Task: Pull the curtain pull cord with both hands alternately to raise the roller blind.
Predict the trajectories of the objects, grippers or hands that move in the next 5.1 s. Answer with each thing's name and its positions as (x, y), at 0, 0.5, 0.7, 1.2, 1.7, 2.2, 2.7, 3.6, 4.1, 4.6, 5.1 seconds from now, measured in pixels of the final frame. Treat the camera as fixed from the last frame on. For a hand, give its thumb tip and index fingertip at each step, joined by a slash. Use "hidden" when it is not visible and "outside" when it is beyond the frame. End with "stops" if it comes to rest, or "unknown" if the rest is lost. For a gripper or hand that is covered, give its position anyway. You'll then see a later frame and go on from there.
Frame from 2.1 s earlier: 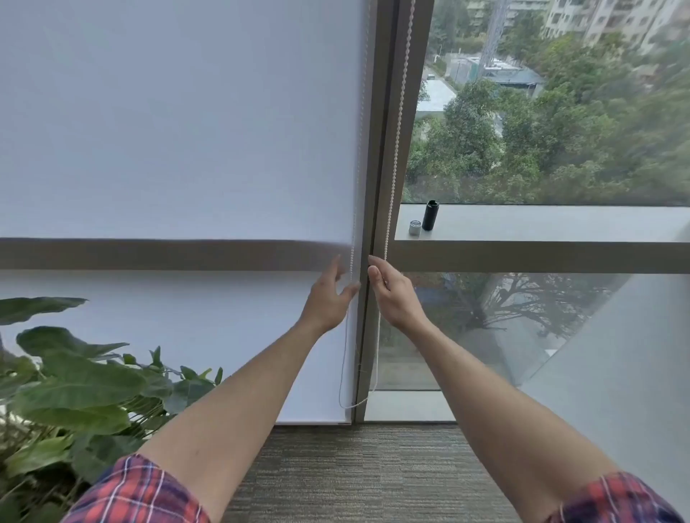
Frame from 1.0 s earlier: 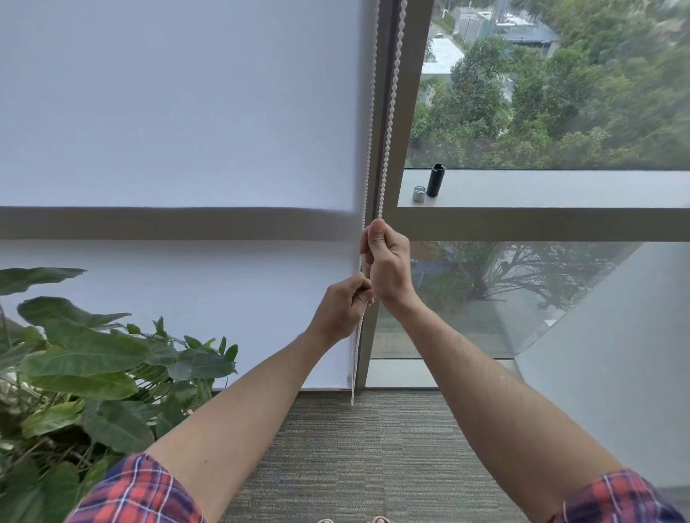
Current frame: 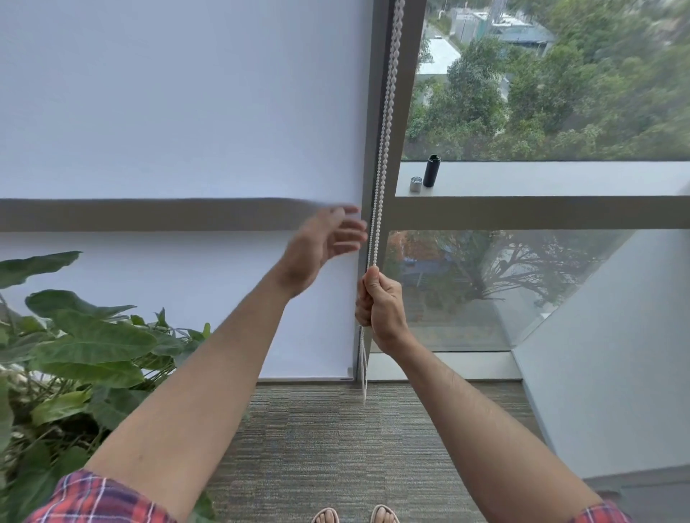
white beaded pull cord: (375, 248) (381, 189) (381, 203) (377, 241) (383, 245) (379, 248) (385, 240) (390, 235) (384, 249) stops
white roller blind: (183, 183) (190, 188) (192, 183) (198, 180) (199, 180) (201, 177) (207, 171) (199, 170) (197, 171) (192, 172) (190, 165)
left hand: (344, 216)/(361, 217) (373, 192)/(385, 220) (379, 212)/(387, 239) (369, 289)/(376, 308) (376, 327)/(380, 346) (367, 266)/(386, 266) (386, 260)/(396, 281) (381, 318)/(384, 339) (373, 278)/(388, 277) (377, 258)/(385, 280) (372, 312)/(376, 331)
right hand: (370, 265)/(364, 295) (361, 274)/(363, 297) (364, 285)/(365, 308) (386, 247)/(367, 243) (380, 258)/(366, 283) (372, 309)/(365, 329) (363, 327)/(366, 342) (387, 247)/(375, 277) (378, 293)/(368, 317) (368, 312)/(360, 334) (392, 228)/(368, 224)

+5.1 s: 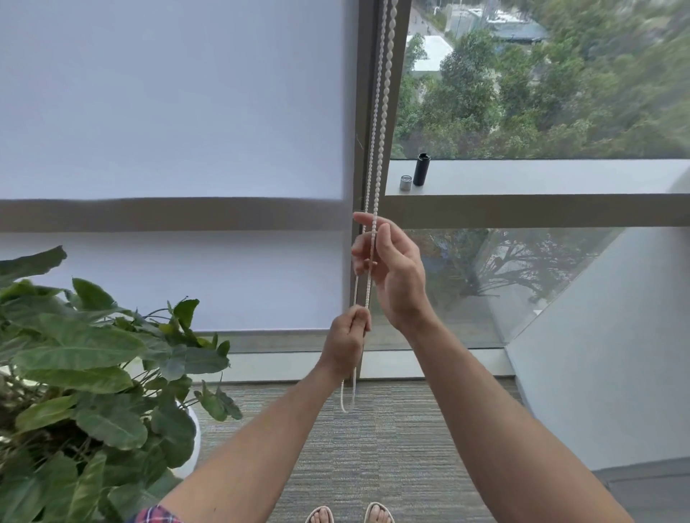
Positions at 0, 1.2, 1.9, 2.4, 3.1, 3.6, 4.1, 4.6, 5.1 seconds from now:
white beaded pull cord: (373, 243) (370, 218) (369, 187) (374, 211) (369, 191) (362, 217) (367, 176) (375, 118) (374, 126)
white roller blind: (176, 164) (184, 148) (167, 139) (173, 133) (159, 110) (159, 102) (160, 104) (136, 55) outside
left hand: (362, 311)/(366, 330) (367, 229)/(378, 258) (359, 301)/(363, 328) (346, 274)/(368, 284) (365, 202)/(377, 232) (358, 247)/(367, 271) (360, 278)/(367, 296) (371, 125)/(404, 142) (374, 170)/(391, 186)
right hand: (379, 227)/(355, 223) (364, 293)/(357, 316) (369, 193)/(349, 209) (374, 224)/(360, 247) (355, 280)/(350, 300) (384, 192)/(355, 193) (367, 178)/(355, 213) (362, 227)/(357, 255) (413, 94)/(378, 98)

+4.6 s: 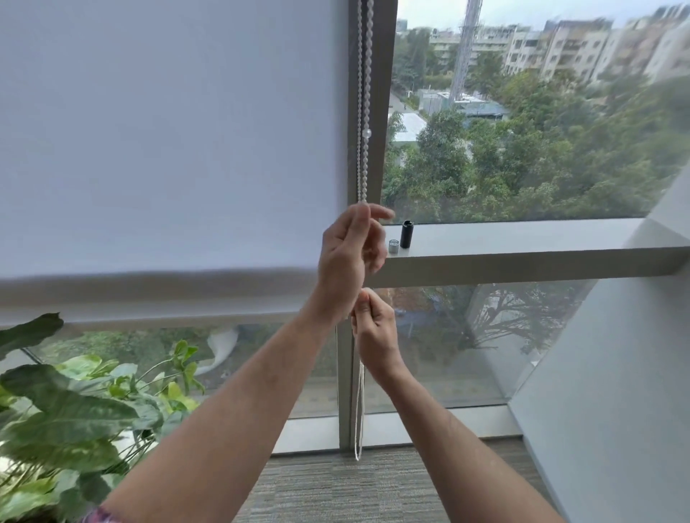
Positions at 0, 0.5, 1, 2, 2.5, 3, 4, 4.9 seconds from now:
white beaded pull cord: (364, 201) (364, 206) (356, 131) (349, 133) (358, 41) (361, 129) outside outside
white roller blind: (172, 162) (142, 120) (136, 95) (99, 29) outside outside outside outside
left hand: (362, 208)/(390, 220) (365, 240)/(381, 255) (361, 271)/(377, 280) (350, 152)/(375, 163) (352, 228)/(373, 240) (313, 111)/(343, 118) (363, 210)/(377, 225) outside
right hand: (357, 290)/(354, 315) (394, 183)/(366, 185) (358, 134)/(343, 156) (391, 125)/(352, 156) (355, 42)/(330, 80) (355, 162)/(342, 185) outside/(334, 19) (368, 140)/(361, 171)

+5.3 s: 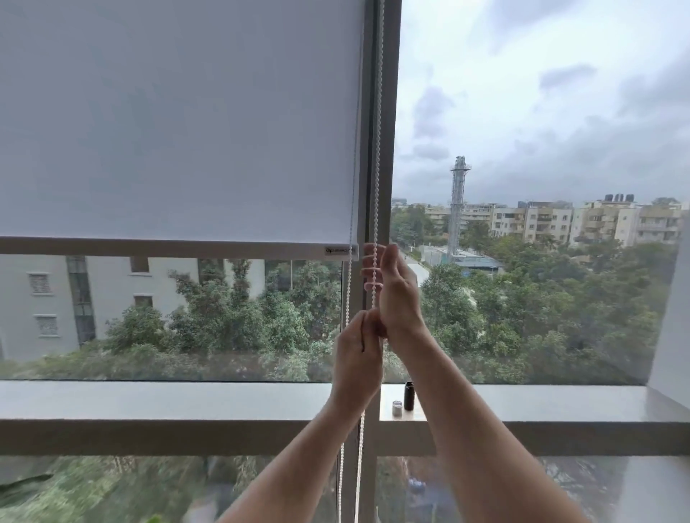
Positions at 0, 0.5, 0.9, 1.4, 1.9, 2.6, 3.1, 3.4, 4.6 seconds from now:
white beaded pull cord: (374, 275) (372, 199) (360, 234) (365, 157) (362, 200) (371, 162) (372, 71) (369, 130) (359, 122)
white roller blind: (180, 127) (170, 105) (161, 61) (162, 21) outside outside outside outside outside
left hand: (370, 314)/(386, 336) (334, 300)/(371, 328) (337, 159)/(370, 176) (365, 168)/(384, 190) (359, 245)/(378, 268) (319, 131)/(349, 150) (363, 80)/(389, 99) (365, 148)/(388, 167) (344, 26)/(371, 59)
right hand: (389, 247)/(362, 251) (372, 208)/(350, 221) (354, 282)/(337, 301) (394, 270)/(347, 285) (383, 89)/(356, 104) (369, 194)/(349, 212) (364, 248)/(340, 269) (401, 180)/(368, 181) (350, 187)/(331, 204)

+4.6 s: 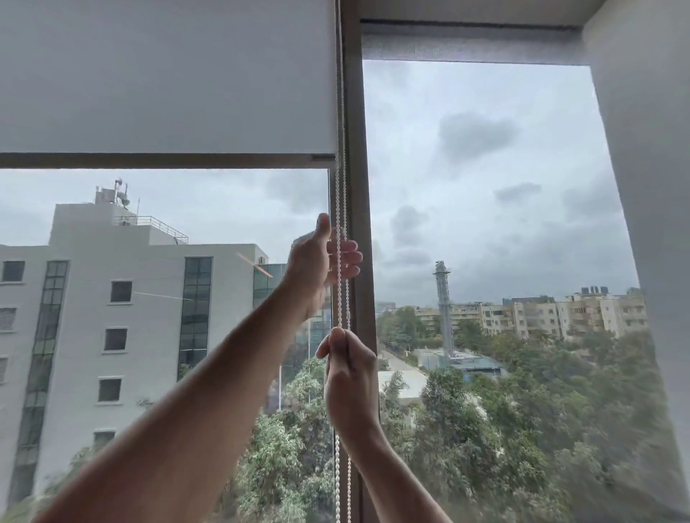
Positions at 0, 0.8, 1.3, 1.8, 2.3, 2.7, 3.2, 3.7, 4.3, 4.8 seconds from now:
white beaded pull cord: (341, 286) (340, 251) (353, 161) (347, 225) (355, 205) (344, 220) (351, 200) (342, 150) (338, 123) (350, 197)
white roller blind: (167, 83) (143, 42) outside outside outside outside outside outside outside outside
left hand: (325, 221)/(347, 238) (340, 270)/(363, 291) (338, 258)/(365, 289) (340, 152)/(360, 173) (354, 227)/(376, 237) (348, 234)/(368, 254) (310, 173)/(329, 193) (336, 188)/(354, 178) (339, 208)/(361, 229) (311, 189)/(340, 224)
right hand: (336, 339)/(319, 358) (359, 200)/(347, 214) (355, 195)/(329, 190) (346, 268)/(332, 288) (389, 206)/(354, 223) (353, 169)/(330, 152) (351, 220)/(335, 235) (347, 235)/(333, 256) (340, 144)/(319, 142) (346, 217)/(331, 239)

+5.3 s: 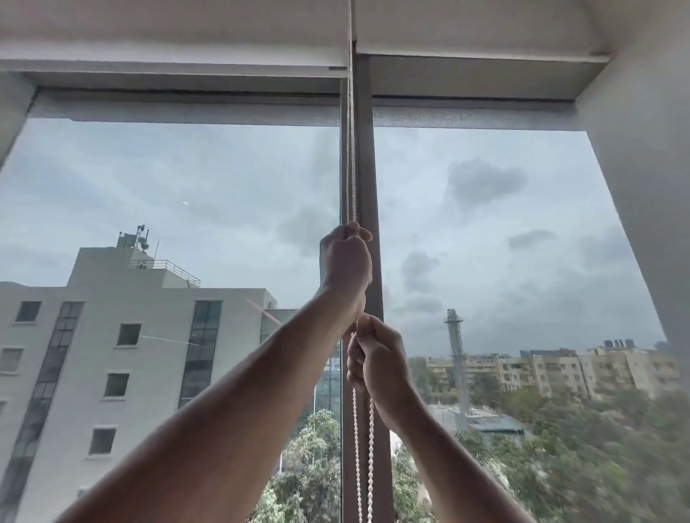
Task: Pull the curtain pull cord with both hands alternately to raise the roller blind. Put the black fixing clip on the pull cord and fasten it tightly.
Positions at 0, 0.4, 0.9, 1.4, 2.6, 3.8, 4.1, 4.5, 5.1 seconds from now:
white beaded pull cord: (353, 221) (353, 268) (365, 205) (364, 232) (384, 432) outside outside outside outside
white roller blind: (175, 38) (178, 29) outside outside hidden hidden hidden hidden hidden
left hand: (350, 250)/(369, 241) (351, 294)/(374, 305) (367, 304)/(376, 332) (348, 291)/(376, 309) outside outside outside outside outside
right hand: (359, 314)/(345, 344) (374, 259)/(350, 274) (369, 233)/(347, 230) (367, 260)/(351, 264) (384, 448)/(371, 453) outside outside outside outside

